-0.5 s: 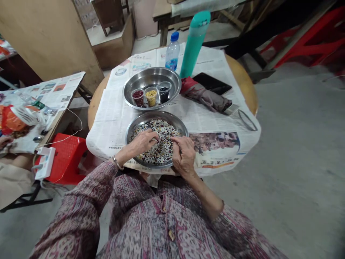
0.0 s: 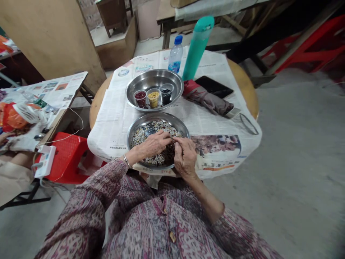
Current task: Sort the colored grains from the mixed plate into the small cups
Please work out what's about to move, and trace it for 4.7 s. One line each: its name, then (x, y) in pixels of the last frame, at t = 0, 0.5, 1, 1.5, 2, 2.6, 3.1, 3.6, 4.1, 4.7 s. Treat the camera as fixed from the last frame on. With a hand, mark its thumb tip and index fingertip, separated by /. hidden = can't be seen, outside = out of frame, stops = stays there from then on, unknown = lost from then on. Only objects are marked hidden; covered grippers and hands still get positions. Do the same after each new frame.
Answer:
left hand: (165, 144)/(170, 144) (154, 161)/(155, 143) (171, 146)/(177, 139) (170, 138)/(174, 135) (168, 159)/(174, 147) (159, 130)/(156, 126) (168, 159)/(173, 138) (159, 149)/(157, 131) (169, 148)/(173, 144) (154, 134)/(151, 126)
right hand: (177, 144)/(171, 140) (176, 144)/(171, 139) (182, 144)/(177, 135) (180, 144)/(176, 135) stops

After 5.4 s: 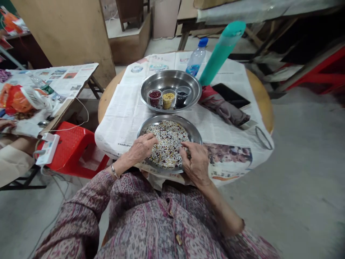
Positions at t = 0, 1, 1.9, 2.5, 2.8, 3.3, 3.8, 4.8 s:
left hand: (152, 142)/(158, 145) (149, 148)/(153, 149) (153, 150)/(156, 145) (173, 142)/(180, 138) (162, 138)/(160, 128) (180, 161)/(187, 154) (163, 141)/(165, 140) (170, 140)/(168, 139)
right hand: (181, 148)/(180, 144) (158, 133)/(159, 130) (180, 150)/(176, 151) (183, 154)/(177, 156) (183, 155)/(178, 155) (187, 156)/(182, 155) stops

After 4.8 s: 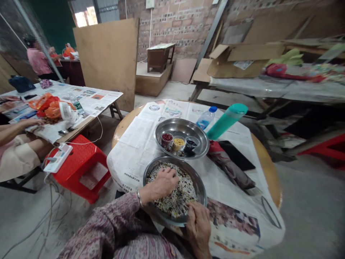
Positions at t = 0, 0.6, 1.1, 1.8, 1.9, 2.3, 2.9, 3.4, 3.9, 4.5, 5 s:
left hand: (177, 183)/(175, 181) (165, 195)/(169, 195) (185, 208)/(189, 201) (180, 192)/(182, 192) (181, 201)/(180, 199) (173, 189)/(174, 189) (191, 200)/(194, 199) (188, 200)/(192, 192) (174, 172)/(175, 169) (183, 199)/(185, 198) (186, 191)/(185, 189)

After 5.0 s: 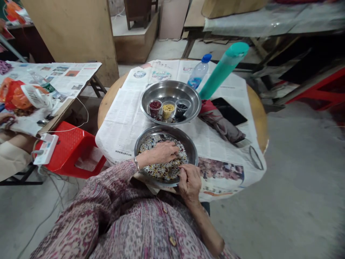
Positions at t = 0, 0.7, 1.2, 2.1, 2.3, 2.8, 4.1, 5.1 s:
left hand: (176, 156)/(175, 155) (163, 159)/(167, 159) (168, 154)/(172, 155) (166, 160)/(170, 158) (168, 162)/(172, 162) (153, 168)/(153, 165) (178, 164)/(188, 164) (154, 155)/(158, 157)

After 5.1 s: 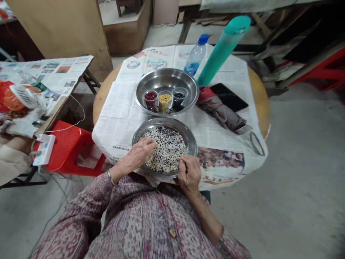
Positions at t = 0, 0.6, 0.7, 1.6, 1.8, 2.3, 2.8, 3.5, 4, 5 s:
left hand: (151, 148)/(156, 150) (145, 152)/(148, 153) (144, 152)/(148, 154) (141, 149)/(145, 147) (142, 150)/(145, 148) (142, 149)/(145, 148) (142, 148)/(144, 145) stops
right hand: (181, 162)/(177, 161) (163, 168)/(163, 170) (160, 164)/(158, 164) (144, 151)/(139, 145) (156, 144)/(153, 144) (154, 151)/(147, 149) (144, 148)/(139, 142) (154, 154)/(149, 151) (148, 151)/(145, 150) (167, 152)/(166, 147)

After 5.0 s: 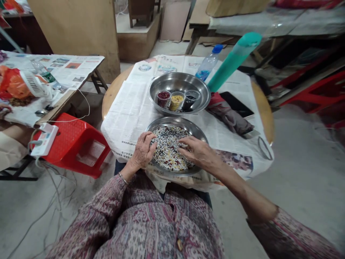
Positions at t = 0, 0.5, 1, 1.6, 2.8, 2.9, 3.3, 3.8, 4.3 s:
left hand: (155, 143)/(157, 139) (156, 143)/(158, 139) (156, 143)/(158, 139) (156, 143)/(158, 139) (155, 142)/(158, 139) (155, 142)/(158, 139) (155, 142)/(157, 139) (155, 143)/(157, 140) (169, 148)/(166, 132)
right hand: (178, 149)/(177, 144) (165, 153)/(161, 151) (171, 139)/(171, 135) (162, 145)/(158, 146) (174, 166)/(166, 168) (174, 157)/(162, 154) (155, 154)/(152, 145) (187, 145)/(181, 142) (187, 156)/(183, 157)

